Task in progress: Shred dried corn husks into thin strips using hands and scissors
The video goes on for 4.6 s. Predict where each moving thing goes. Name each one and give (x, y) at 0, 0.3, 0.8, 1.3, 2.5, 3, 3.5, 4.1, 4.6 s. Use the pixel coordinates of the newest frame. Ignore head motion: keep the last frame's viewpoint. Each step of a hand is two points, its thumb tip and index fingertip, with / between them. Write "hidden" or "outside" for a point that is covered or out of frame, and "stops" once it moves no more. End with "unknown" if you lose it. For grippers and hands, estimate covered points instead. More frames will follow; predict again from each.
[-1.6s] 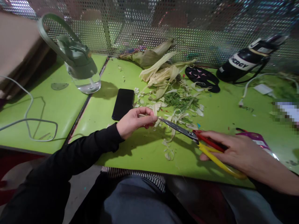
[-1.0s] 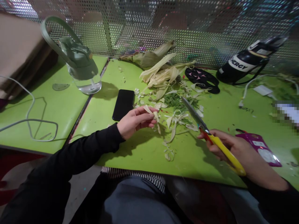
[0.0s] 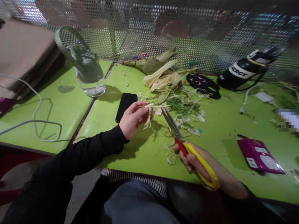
scissors with red and yellow handles: (183, 142) (181, 143) (181, 140) (187, 140) (198, 144) (198, 144) (196, 132) (194, 121) (195, 121)
small pale corn husk strip: (151, 108) (152, 108) (154, 112) (153, 113) (159, 130) (159, 132) (155, 116) (156, 114) (160, 123)
left hand: (148, 108)/(145, 105) (151, 108)/(146, 107) (154, 112)/(150, 110) (155, 113)/(150, 110) (159, 135)/(158, 137) (158, 137)/(156, 140) (153, 120)/(156, 117) (153, 115)/(153, 111) (158, 124)/(155, 122)
right hand: (182, 151)/(175, 150) (177, 149)/(171, 148) (179, 147)/(173, 147) (187, 147)/(179, 149) (199, 157)/(197, 150) (202, 157)/(195, 148) unknown

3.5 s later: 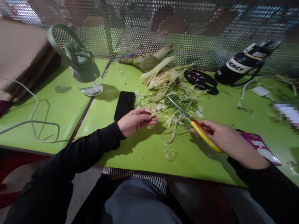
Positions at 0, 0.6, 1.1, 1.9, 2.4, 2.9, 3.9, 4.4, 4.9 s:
scissors with red and yellow handles: (194, 128) (191, 117) stops
small pale corn husk strip: (153, 113) (153, 111) (157, 120) (161, 123) (161, 123) (162, 125) (161, 119) (161, 121) (162, 122)
left hand: (151, 117)/(154, 114) (151, 112)/(151, 109) (156, 121)/(153, 119) (159, 124)/(159, 117) (157, 123)/(160, 119) (154, 124)/(158, 123) (160, 118)/(156, 115) (164, 124)/(160, 120) (163, 121)/(158, 121)

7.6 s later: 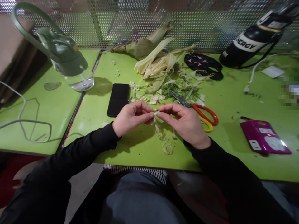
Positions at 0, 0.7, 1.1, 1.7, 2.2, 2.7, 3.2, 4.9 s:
scissors with red and yellow handles: (190, 106) (190, 106) (190, 106) (190, 106) (190, 106) (190, 106) (190, 106) (198, 111)
small pale corn husk strip: (156, 114) (154, 112) (155, 108) (154, 108) (154, 109) (154, 107) (153, 108) (145, 101)
left hand: (155, 115)/(150, 113) (157, 114)/(152, 112) (157, 111)/(155, 106) (158, 114)/(155, 106) (156, 114)/(153, 114) (154, 110)/(153, 112) (153, 108)/(150, 107) (146, 99)/(144, 100)
right hand: (157, 114)/(156, 111) (157, 113)/(155, 111) (156, 111)/(157, 107) (157, 107)/(159, 105) (156, 110)/(158, 107) (157, 110)/(157, 103) (160, 104)/(157, 105) (192, 122)/(194, 111)

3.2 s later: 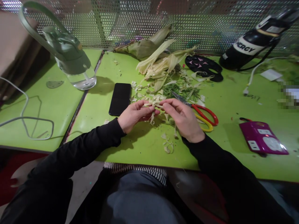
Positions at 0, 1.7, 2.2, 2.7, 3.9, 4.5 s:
scissors with red and yellow handles: (192, 106) (198, 112) hidden hidden (187, 112) (197, 112)
small pale corn husk strip: (155, 107) (147, 100) (147, 101) (147, 101) (147, 103) (153, 103)
left hand: (155, 108)/(152, 107) (148, 99)/(146, 100) (148, 100)/(146, 100) (148, 101)/(146, 100) (148, 100)/(144, 101) (154, 106)/(149, 102)
right hand: (162, 104)/(159, 105) (192, 122)/(195, 111) unknown

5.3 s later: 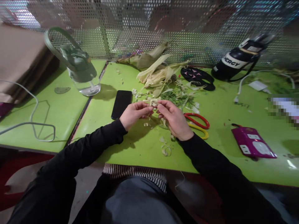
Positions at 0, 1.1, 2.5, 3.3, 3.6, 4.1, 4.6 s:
small pale corn husk strip: (155, 106) (156, 103) (156, 103) (156, 102) (158, 102) (157, 104) (170, 99)
left hand: (155, 108)/(151, 110) (156, 102)/(152, 103) (157, 103)/(153, 105) (160, 107)/(150, 105) (161, 108)/(157, 107) (159, 104)/(154, 107) (172, 129)/(166, 129)
right hand: (157, 105)/(156, 103) (156, 106)/(159, 100) (165, 97)/(166, 97) (158, 104)/(158, 102) (161, 101)/(161, 100) (159, 102)/(157, 102) (171, 93)/(168, 94)

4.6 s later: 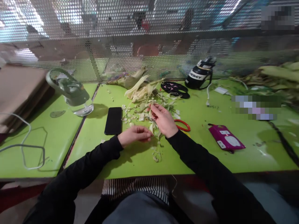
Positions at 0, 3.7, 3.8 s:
left hand: (154, 136)/(152, 136) (88, 87)/(81, 83) (85, 80)/(80, 79)
right hand: (150, 106)/(148, 107) (140, 131)/(137, 133) (140, 132)/(136, 133)

